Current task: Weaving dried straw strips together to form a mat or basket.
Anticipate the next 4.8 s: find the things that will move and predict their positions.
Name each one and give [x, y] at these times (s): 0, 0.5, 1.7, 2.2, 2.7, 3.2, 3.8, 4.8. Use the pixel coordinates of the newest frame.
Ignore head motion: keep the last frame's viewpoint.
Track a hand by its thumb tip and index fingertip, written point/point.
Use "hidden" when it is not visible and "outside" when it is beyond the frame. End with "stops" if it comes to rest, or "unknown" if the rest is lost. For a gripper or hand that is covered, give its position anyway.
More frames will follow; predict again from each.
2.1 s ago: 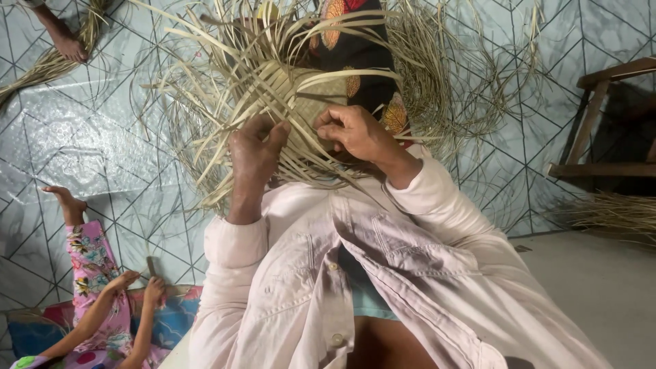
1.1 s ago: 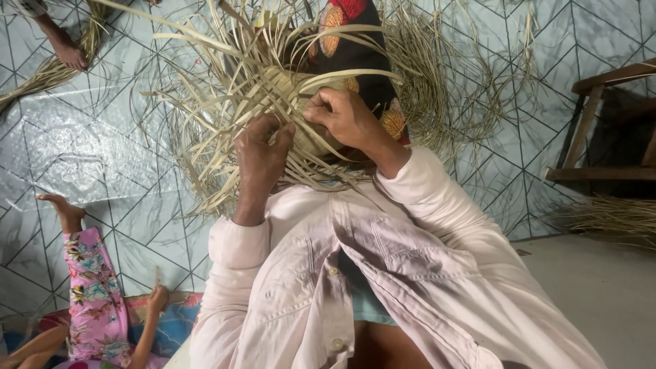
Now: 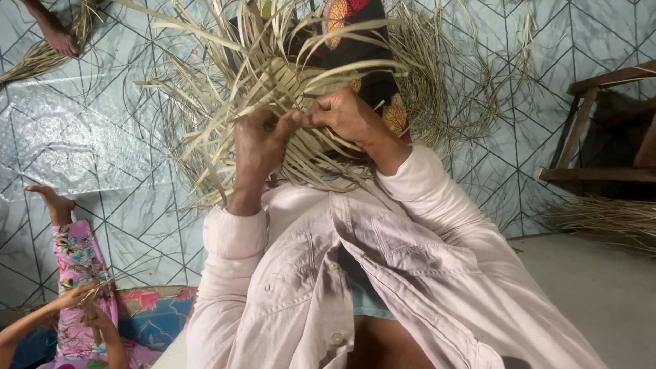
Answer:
partly woven straw basket: [288, 101] [289, 102] [280, 100] [280, 99] [280, 102] [307, 103] [300, 104] [293, 105]
left hand: [303, 111]/[290, 129] [287, 121]/[283, 133] [285, 137]/[283, 132] [286, 133]/[284, 131] [286, 125]/[278, 116] [279, 144]/[266, 129] [274, 136]/[269, 129] [297, 130]/[287, 127]
right hand: [299, 117]/[312, 124] [299, 122]/[309, 129] [298, 122]/[296, 118] [301, 124]/[303, 123] [302, 157]/[297, 150] [392, 320]/[375, 294] [415, 208]/[417, 151] [299, 134]/[321, 132]

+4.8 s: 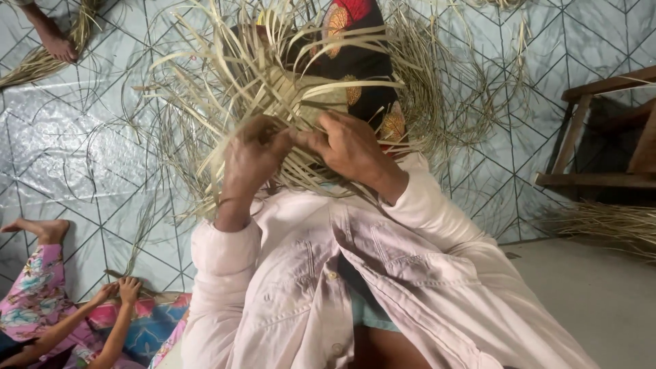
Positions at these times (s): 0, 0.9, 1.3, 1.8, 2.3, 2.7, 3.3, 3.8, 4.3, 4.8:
left hand: [296, 133]/[285, 130] outside/[89, 1] [263, 135]/[256, 130] [278, 124]/[278, 116] [270, 122]/[270, 115] [275, 126]/[273, 120] [282, 126]/[281, 124] [285, 131]/[281, 125] [286, 124]/[283, 127] [294, 131]/[293, 134]
right hand: [298, 137]/[320, 136] [304, 144]/[313, 143] [301, 146]/[318, 148] [299, 155]/[323, 151] [297, 91]/[303, 107] [302, 87]/[307, 91] [290, 106]/[297, 107] [289, 116]/[296, 110] [312, 109]/[323, 118] [306, 105]/[312, 113]

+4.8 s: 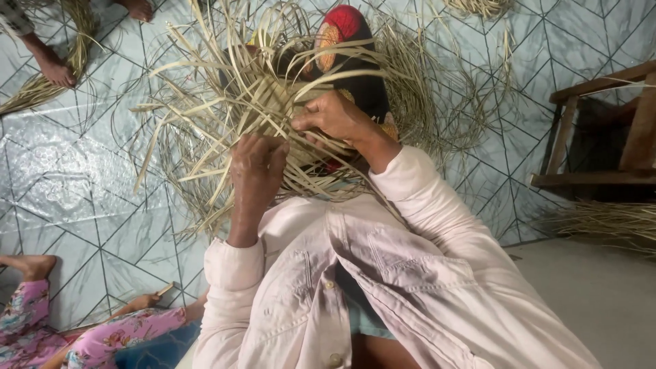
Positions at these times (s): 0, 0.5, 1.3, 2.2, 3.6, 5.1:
partly woven straw basket: [279, 115] [278, 114] [284, 114] [286, 108] [286, 109] [311, 67]
left hand: [285, 144]/[284, 147] [284, 143]/[280, 144] [270, 143]/[272, 141] [279, 151]/[276, 150] [300, 195]/[296, 192] [205, 15]/[214, 23]
right hand: [296, 118]/[302, 125] [292, 135]/[301, 140] [284, 151]/[309, 154] [277, 158]/[314, 156] [294, 159]/[303, 162] [389, 67]/[380, 58]

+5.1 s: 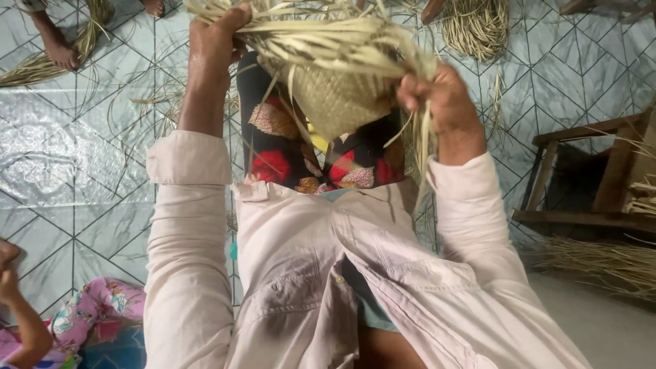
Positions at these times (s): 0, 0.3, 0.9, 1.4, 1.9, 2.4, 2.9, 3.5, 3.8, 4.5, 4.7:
partly woven straw basket: [333, 74] [349, 34] [311, 89] [309, 117] [306, 124] [306, 121] [308, 122] [300, 119] stops
left hand: [241, 11]/[247, 20] outside [232, 193]/[222, 197] [262, 144]/[264, 138] [290, 136]/[286, 137] [296, 141]/[290, 141] [308, 142]/[294, 150] [313, 147]/[298, 147] [300, 143]/[289, 141] [294, 133]/[287, 131] [307, 136]/[300, 132]
right hand: [407, 83]/[399, 74] [362, 119]/[359, 95] [310, 188]/[312, 173] [288, 201]/[297, 190] [359, 185]/[351, 172] [320, 162]/[314, 137] [331, 157]/[320, 155] [314, 131]/[299, 115] [312, 133]/[305, 115] [310, 128]/[302, 120] [311, 125]/[303, 119]

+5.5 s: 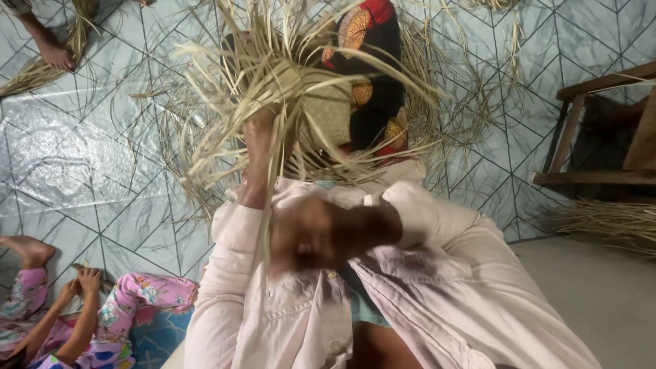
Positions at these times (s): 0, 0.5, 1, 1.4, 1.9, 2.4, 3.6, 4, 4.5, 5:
left hand: [290, 113]/[293, 118] [281, 125]/[269, 129] [285, 111]/[290, 86] [284, 126]/[296, 115] [283, 89]/[297, 75] [296, 107]/[301, 101] [263, 115]/[263, 136] [260, 104]/[264, 125] [230, 80]/[231, 70] [264, 121]/[258, 130]
right hand: [284, 260]/[283, 252] [334, 108]/[330, 105] [317, 132]/[314, 119] [308, 101]/[308, 93] [309, 84]/[303, 83] [273, 269]/[255, 270] [305, 111]/[281, 114] [303, 113]/[285, 116] [308, 120]/[286, 115] [304, 119]/[279, 115]

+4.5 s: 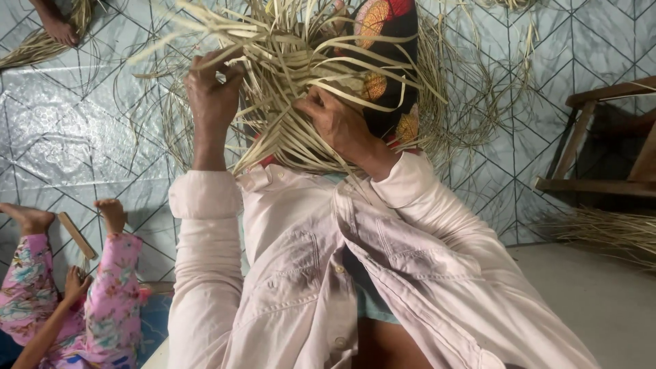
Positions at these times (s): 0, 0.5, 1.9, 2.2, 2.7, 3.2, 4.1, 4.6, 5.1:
partly woven straw basket: [302, 90] [303, 93] [305, 93] [300, 90] [303, 97] [304, 103] [310, 103] stops
left hand: [239, 68]/[241, 58] [272, 112]/[266, 121] [249, 110]/[245, 121] [287, 122]/[281, 122] [278, 124]/[276, 125] [293, 122]/[292, 126] [303, 120]/[304, 112] [309, 117]/[310, 106] [294, 127]/[291, 128]
right hand: [317, 114]/[296, 107] [313, 112]/[289, 107] [309, 115]/[293, 112] [320, 108]/[306, 102] [310, 122]/[301, 112] [330, 111]/[336, 86] [334, 105]/[336, 76] [337, 115]/[340, 86] [333, 116]/[338, 86]

